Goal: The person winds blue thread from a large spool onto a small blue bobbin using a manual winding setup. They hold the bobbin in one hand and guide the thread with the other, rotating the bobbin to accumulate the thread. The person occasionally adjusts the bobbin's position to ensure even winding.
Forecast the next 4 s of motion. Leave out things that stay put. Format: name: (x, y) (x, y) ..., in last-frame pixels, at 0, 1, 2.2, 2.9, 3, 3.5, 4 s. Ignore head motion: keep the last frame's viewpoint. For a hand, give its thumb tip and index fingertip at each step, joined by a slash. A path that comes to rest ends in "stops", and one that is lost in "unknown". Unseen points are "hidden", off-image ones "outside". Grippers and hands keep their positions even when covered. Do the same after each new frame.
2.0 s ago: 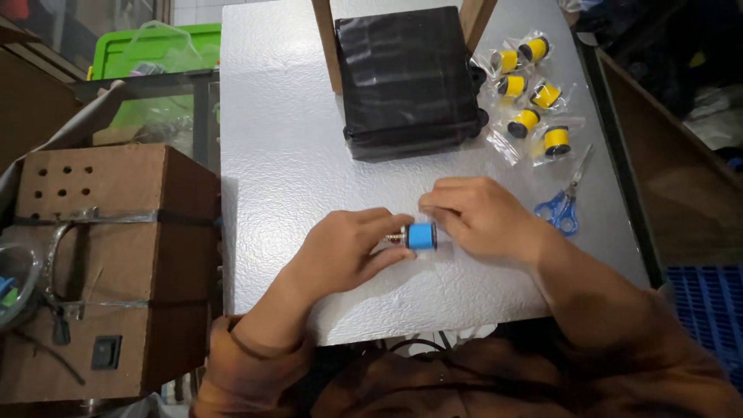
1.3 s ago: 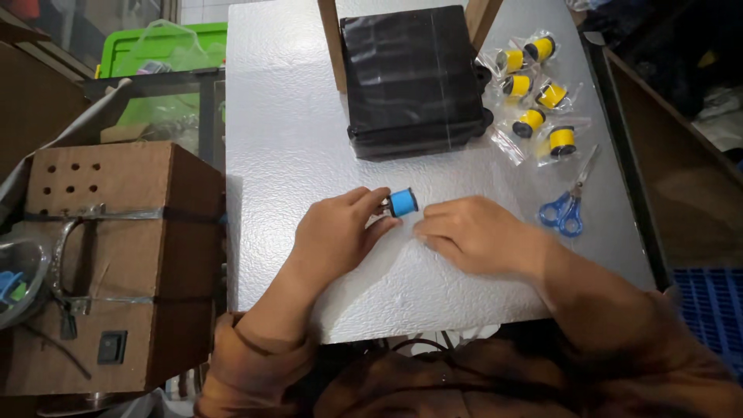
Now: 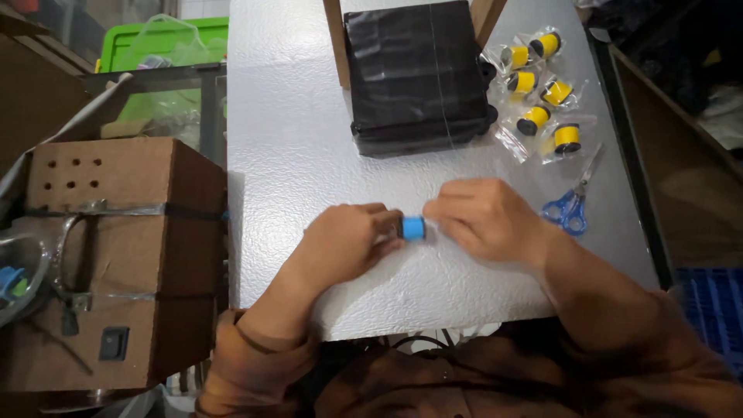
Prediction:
small blue thread bobbin on a metal bolt: (412, 229) (409, 226) (423, 234) (419, 223) (411, 205) (419, 218) (421, 225)
left hand: (400, 246)/(400, 220) (397, 246)/(399, 220) (414, 251)/(418, 223) (408, 241)/(408, 210) (402, 227)/(399, 196) (409, 236)/(409, 205) (410, 244)/(413, 214)

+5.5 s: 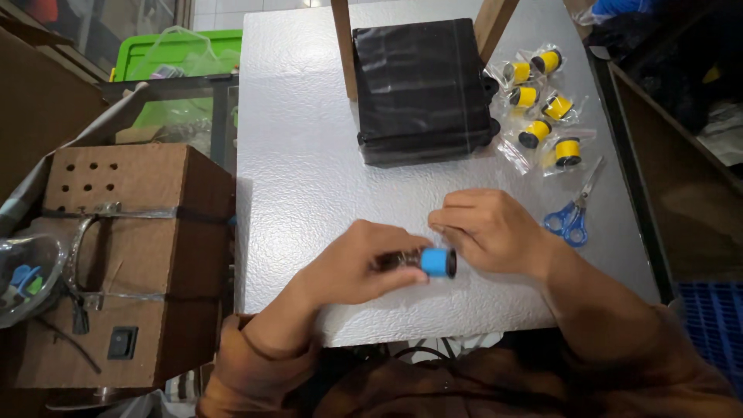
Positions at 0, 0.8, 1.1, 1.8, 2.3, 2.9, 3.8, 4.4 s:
small blue thread bobbin on a metal bolt: (435, 262) (406, 217) (421, 231) (407, 213) (411, 221) (431, 257) (406, 216) (428, 259)
left hand: (432, 281)/(439, 248) (398, 237)/(393, 214) (417, 251)/(417, 219) (401, 232)/(396, 207) (406, 240)/(402, 214) (422, 273)/(422, 249) (399, 235)/(393, 217) (418, 276)/(422, 250)
right hand: (436, 221)/(439, 236) (429, 236)/(433, 250) (435, 231)/(443, 241) (428, 238)/(435, 256) (432, 236)/(436, 249) (433, 226)/(443, 238) (429, 235)/(434, 249) (435, 220)/(444, 237)

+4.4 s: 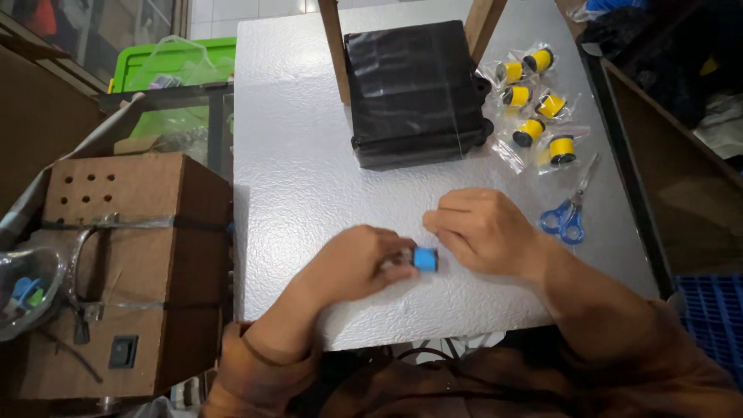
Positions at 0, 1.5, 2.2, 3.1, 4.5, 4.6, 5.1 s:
small blue thread bobbin on a metal bolt: (425, 259) (391, 204) (404, 228) (402, 217) (405, 219) (415, 250) (421, 257)
left hand: (415, 276)/(418, 250) (388, 220)/(377, 211) (397, 246)/(389, 226) (397, 236)/(389, 217) (399, 238)/(392, 215) (404, 267)/(405, 246) (410, 275)/(412, 250)
right hand: (430, 220)/(439, 237) (432, 237)/(436, 251) (425, 231)/(427, 240) (425, 238)/(431, 256) (426, 240)/(435, 258) (428, 230)/(440, 248) (430, 222)/(438, 240)

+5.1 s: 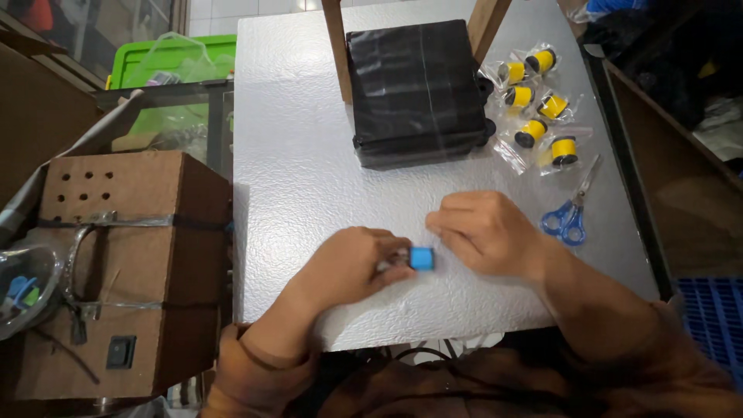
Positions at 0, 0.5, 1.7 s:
small blue thread bobbin on a metal bolt: (421, 258) (431, 269) (403, 222)
left hand: (410, 275)/(412, 251) (423, 285)/(426, 257) (398, 241)/(389, 221)
right hand: (432, 223)/(440, 241) (430, 223)/(438, 242) (427, 238)/(434, 255)

